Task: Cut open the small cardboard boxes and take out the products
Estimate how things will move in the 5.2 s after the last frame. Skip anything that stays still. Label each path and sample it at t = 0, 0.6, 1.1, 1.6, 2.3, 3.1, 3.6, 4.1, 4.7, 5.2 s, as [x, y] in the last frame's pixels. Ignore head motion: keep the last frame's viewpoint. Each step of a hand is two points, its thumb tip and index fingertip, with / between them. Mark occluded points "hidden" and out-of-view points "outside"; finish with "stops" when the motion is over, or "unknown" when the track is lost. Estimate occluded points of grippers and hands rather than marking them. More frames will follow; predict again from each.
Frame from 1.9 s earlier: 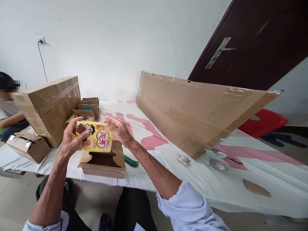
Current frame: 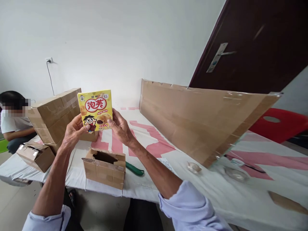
yellow snack box: [96, 110] [88, 121] [87, 140] [93, 121] stops
small open cardboard box: [105, 168] [105, 168] [105, 168] [94, 159] [87, 151] [88, 137] [90, 132] [91, 128] [91, 132] [91, 132]
left hand: [90, 125]/[89, 114] [88, 132]/[84, 124] [87, 146]/[83, 141] [85, 140]/[83, 140] [96, 160]/[92, 164] [95, 143]/[91, 148] unknown
right hand: [108, 120]/[105, 107] [115, 137]/[113, 130] [128, 159]/[123, 153] [108, 157]/[107, 156] [107, 150]/[106, 145] [137, 174]/[134, 166] [137, 173]/[134, 166] [137, 172]/[135, 166] [139, 172]/[140, 169] [140, 176]/[140, 172]

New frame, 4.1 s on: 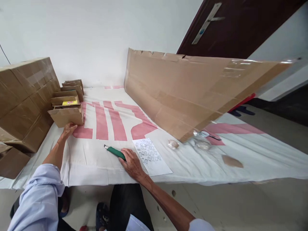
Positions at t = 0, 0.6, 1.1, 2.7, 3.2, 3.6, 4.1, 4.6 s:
small cardboard box with slit top: [12, 161] [12, 161] [12, 161] [7, 165] [47, 164] [71, 160] [85, 159] [91, 160]
green utility knife: [116, 153] [119, 154] [119, 156] [120, 156] [120, 155] [120, 155] [127, 165] hidden
left hand: [77, 123]/[76, 122] [77, 159]/[79, 160] [31, 184]/[33, 191] outside [29, 169]/[19, 168] [54, 177]/[53, 151] [74, 186]/[55, 151] [79, 190]/[65, 159]
right hand: [121, 157]/[118, 152] [123, 157]/[123, 154] [123, 160]/[124, 156] [123, 160]/[123, 156] [123, 160]/[124, 155] [123, 159]/[123, 153] [105, 156]/[105, 147] [111, 153]/[110, 146]

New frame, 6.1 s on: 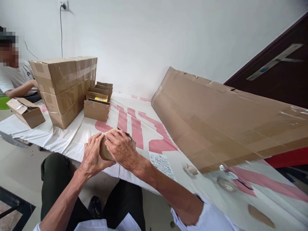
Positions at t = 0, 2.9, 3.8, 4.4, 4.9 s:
small cardboard box with slit top: [112, 146] hidden hidden hidden [96, 144]
right hand: [107, 143]/[104, 143] [186, 170]/[184, 171] [165, 171]/[164, 173] [162, 171]/[161, 173] [160, 172]/[160, 177]

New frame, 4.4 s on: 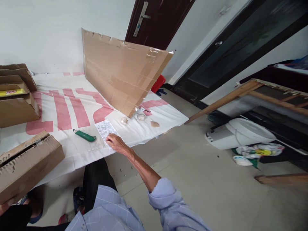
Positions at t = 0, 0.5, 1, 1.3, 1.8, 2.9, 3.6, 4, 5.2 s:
small cardboard box with slit top: hidden [26, 171] [37, 179] [36, 183] [34, 186] [38, 186] [40, 190] [42, 189] hidden
right hand: [108, 141]/[108, 144] [107, 144]/[108, 148] [76, 155]/[73, 153] [64, 167]/[57, 161] [64, 192]/[63, 190] [56, 161]/[46, 165] [43, 149]/[42, 152] [37, 147]/[46, 149] [131, 117]/[131, 119]

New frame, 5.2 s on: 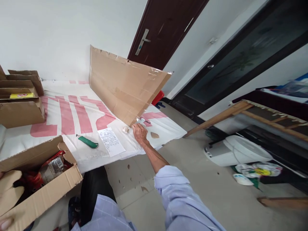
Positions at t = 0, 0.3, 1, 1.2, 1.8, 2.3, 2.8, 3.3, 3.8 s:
small cardboard box with slit top: hidden hidden hidden [47, 183] [50, 182] [49, 177] [48, 165] [35, 172] [35, 172]
red and clear snack packet: [47, 171] [47, 171] [47, 171] [47, 171] [47, 171] [46, 178] [36, 149] [21, 147] [19, 129]
right hand: [133, 126]/[133, 129] [129, 128]/[128, 130] [126, 132]/[125, 132] [126, 133]/[126, 132] [58, 167]/[54, 166] [51, 165]/[52, 169] [46, 132]/[49, 137] [23, 123]/[39, 123] [32, 128]/[37, 127]

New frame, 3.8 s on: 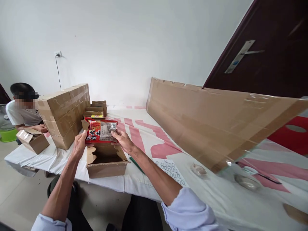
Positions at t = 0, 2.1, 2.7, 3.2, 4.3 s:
small cardboard box with slit top: [107, 161] [107, 161] [107, 161] [106, 154] [94, 138]
red and clear snack packet: [102, 131] [115, 121] [105, 132] [95, 136] hidden
left hand: [88, 129]/[93, 137] [90, 130]/[92, 127] [88, 134]/[89, 137] [93, 142]/[93, 144] [100, 148]/[98, 152]
right hand: [110, 132]/[109, 133] [128, 122]/[124, 123] [109, 132]/[113, 134] [112, 147]/[110, 145] [140, 165]/[138, 159]

